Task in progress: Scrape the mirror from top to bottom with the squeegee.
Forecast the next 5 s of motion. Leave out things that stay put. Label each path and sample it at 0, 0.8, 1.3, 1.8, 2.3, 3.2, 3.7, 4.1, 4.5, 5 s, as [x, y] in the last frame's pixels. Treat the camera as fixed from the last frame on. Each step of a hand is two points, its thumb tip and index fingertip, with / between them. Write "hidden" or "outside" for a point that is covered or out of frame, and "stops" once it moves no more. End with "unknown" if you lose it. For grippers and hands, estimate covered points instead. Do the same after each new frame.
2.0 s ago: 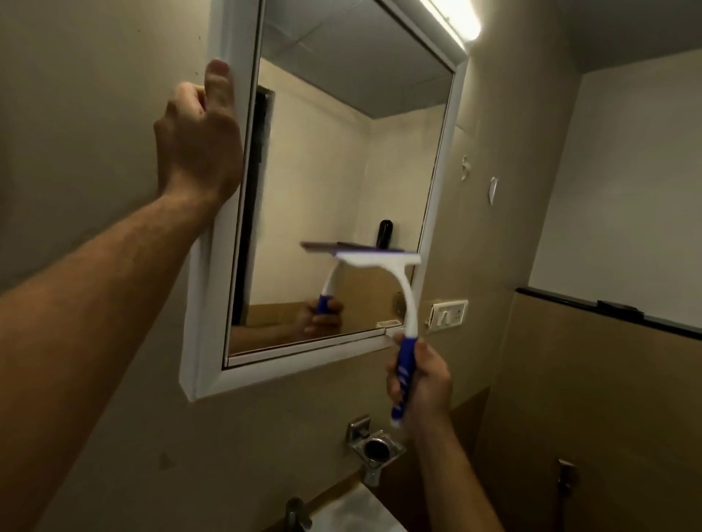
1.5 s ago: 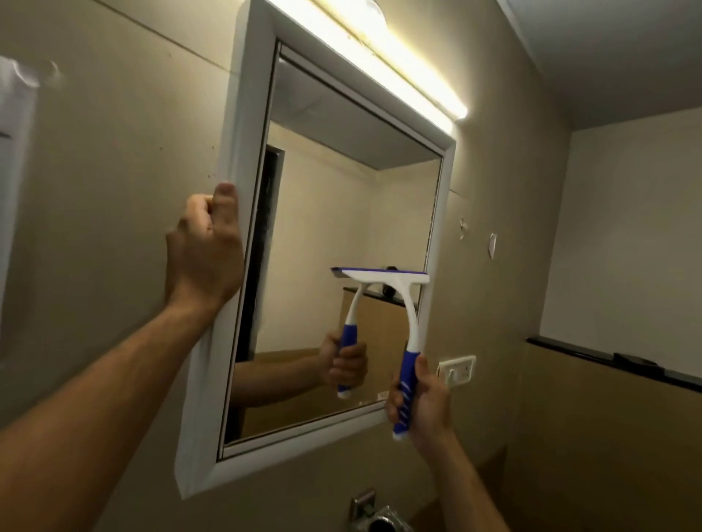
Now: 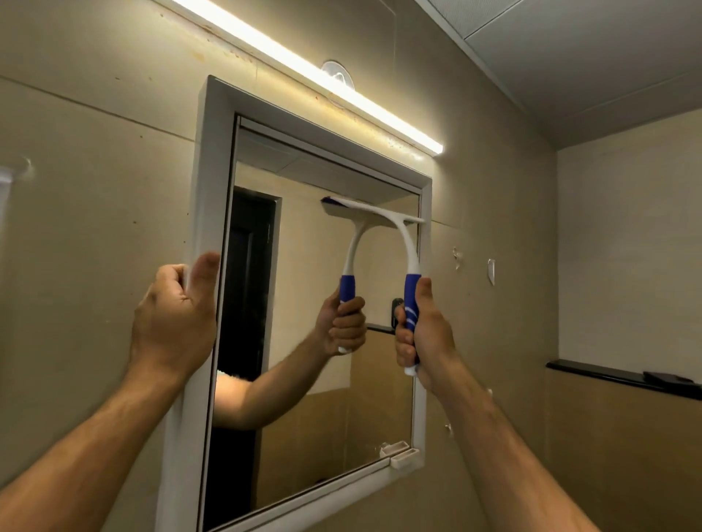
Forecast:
white and blue squeegee: [412, 259] [420, 300] [393, 273] [353, 258] [318, 241] [329, 363] [316, 421] [321, 403] [323, 497] [323, 517]
left hand: [358, 288]/[356, 316] [354, 330]/[350, 357] [205, 259]/[203, 287] [199, 258]/[202, 286] [198, 258]/[202, 286] [200, 262]/[207, 298] [197, 270]/[205, 310] [160, 321]/[170, 311] [157, 328]/[173, 317] [161, 330]/[190, 366]
right hand: [425, 280]/[401, 320] [432, 323]/[406, 363] [397, 300]/[363, 324] [346, 289]/[308, 304] [315, 272]/[276, 290] [340, 413]/[299, 422] [317, 480]/[277, 511] [321, 451]/[337, 399] outside/[335, 491] outside/[336, 510]

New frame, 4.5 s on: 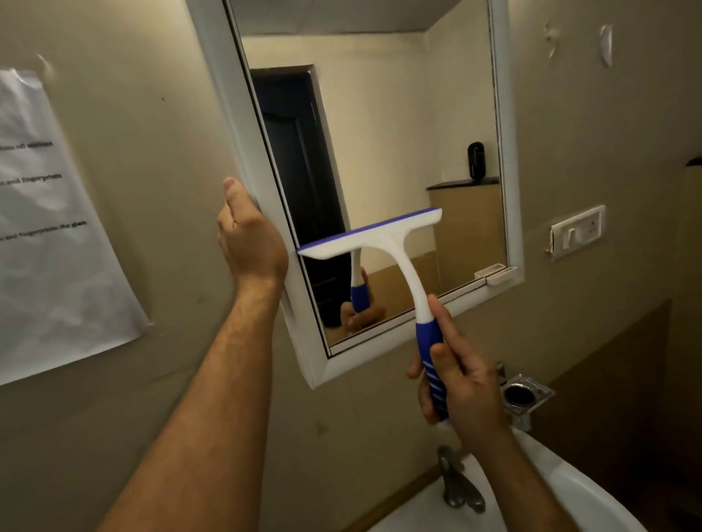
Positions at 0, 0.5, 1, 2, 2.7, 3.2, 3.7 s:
white and blue squeegee: [420, 299] [424, 316] [414, 310] [426, 271] [437, 283] [488, 235] [520, 275]
left hand: [223, 187]/[237, 181] [228, 188]/[264, 213] [222, 186]/[257, 209] [227, 192]/[253, 209] [227, 195]/[257, 200] [227, 199]/[235, 204] [231, 205]/[234, 206]
right hand: [432, 340]/[431, 295] [436, 352]/[436, 310] [420, 350]/[420, 310] [436, 307]/[429, 264] [446, 317]/[442, 276] [500, 257]/[495, 223] [533, 302]/[526, 274]

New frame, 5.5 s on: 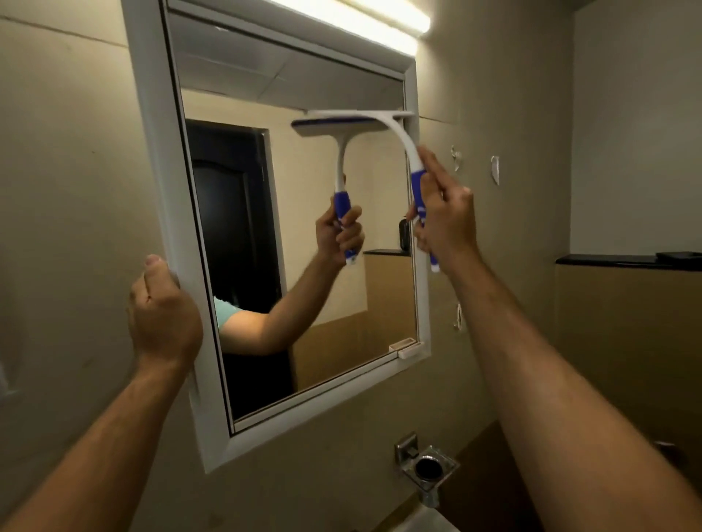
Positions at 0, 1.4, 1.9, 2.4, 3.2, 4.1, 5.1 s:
white and blue squeegee: [412, 157] [403, 228] [409, 256] [407, 283] [408, 352] [413, 372] [331, 354]
left hand: [335, 205]/[360, 221] [352, 252]/[367, 250] [336, 283]/[347, 266] [171, 275]/[183, 301] [149, 282]/[155, 284] [151, 280]/[152, 281] [153, 277]/[170, 268]
right hand: [431, 173]/[426, 148] [413, 248]/[410, 220] [414, 278]/[412, 251] [414, 307]/[411, 279] [413, 380]/[411, 354] [418, 402]/[414, 374] [333, 396]/[335, 348]

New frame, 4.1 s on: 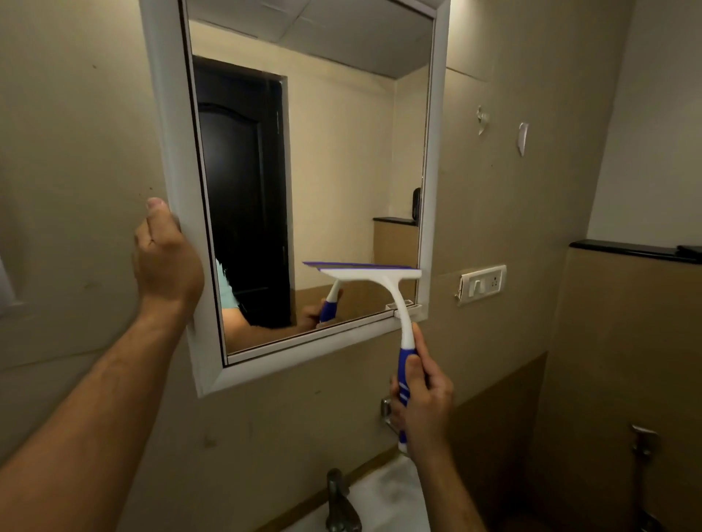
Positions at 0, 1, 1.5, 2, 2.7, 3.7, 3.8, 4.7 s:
white and blue squeegee: [406, 328] [325, 298] [323, 354] [323, 356] [330, 386] [337, 394] [337, 395] [394, 373]
left hand: [152, 207]/[153, 211] [153, 203]/[171, 198] [151, 202]/[163, 201] [153, 205]/[185, 201] [151, 205]/[161, 198] [148, 203]/[162, 202] [148, 205]/[162, 202] [149, 217]/[147, 204]
right hand: [407, 357]/[407, 331] [322, 337]/[330, 293] [324, 391]/[329, 351] [324, 395]/[330, 355] [333, 417]/[335, 380] [340, 431]/[345, 390] [341, 433]/[348, 392] [398, 403]/[398, 371]

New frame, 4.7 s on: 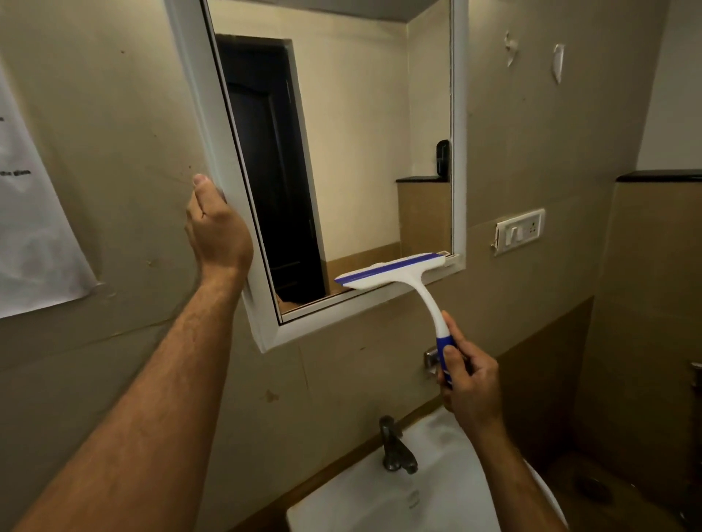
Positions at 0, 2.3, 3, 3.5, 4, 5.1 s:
white and blue squeegee: [438, 319] [370, 32] outside [370, 40] [428, 51] [424, 168]
left hand: [195, 193]/[190, 182] [200, 173]/[217, 186] [197, 174]/[233, 180] [204, 177]/[238, 173] unknown
right hand: [445, 347]/[442, 318] [377, 70]/[381, 25] [330, 16]/outside [383, 71]/[382, 23] [439, 77]/[435, 32] [430, 194]/[429, 156]

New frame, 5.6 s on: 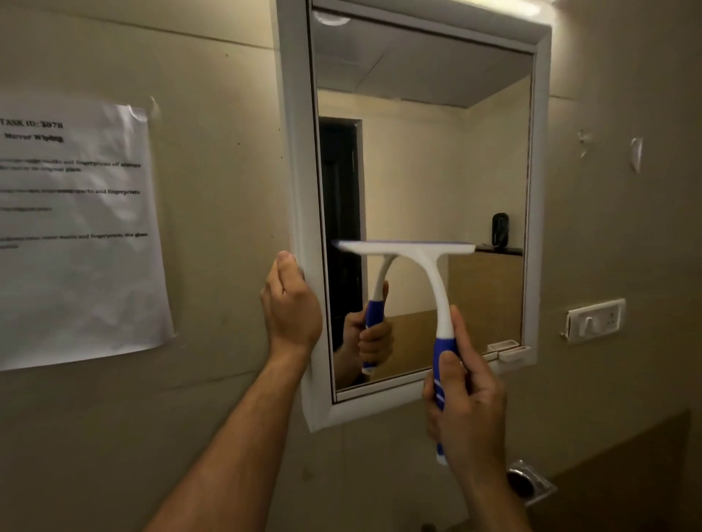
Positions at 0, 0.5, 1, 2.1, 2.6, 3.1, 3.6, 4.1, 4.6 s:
white and blue squeegee: [443, 314] [432, 338] [439, 353] [448, 432] [517, 345] [523, 315] [540, 205] [547, 153] [530, 201]
left hand: [282, 255]/[281, 246] [282, 255]/[279, 245] [283, 253]/[278, 250] [281, 257]/[306, 255] [281, 254]/[314, 257] [284, 261]/[318, 254] [283, 261]/[313, 256] [363, 208]/[408, 221] [416, 240]/[435, 228]
right hand: [444, 352]/[450, 307] [429, 376]/[441, 331] [441, 396]/[449, 351] [453, 472]/[453, 437] [520, 378]/[523, 344] [529, 348]/[528, 312] [551, 235]/[548, 201] [564, 175]/[555, 141] [540, 226]/[538, 193]

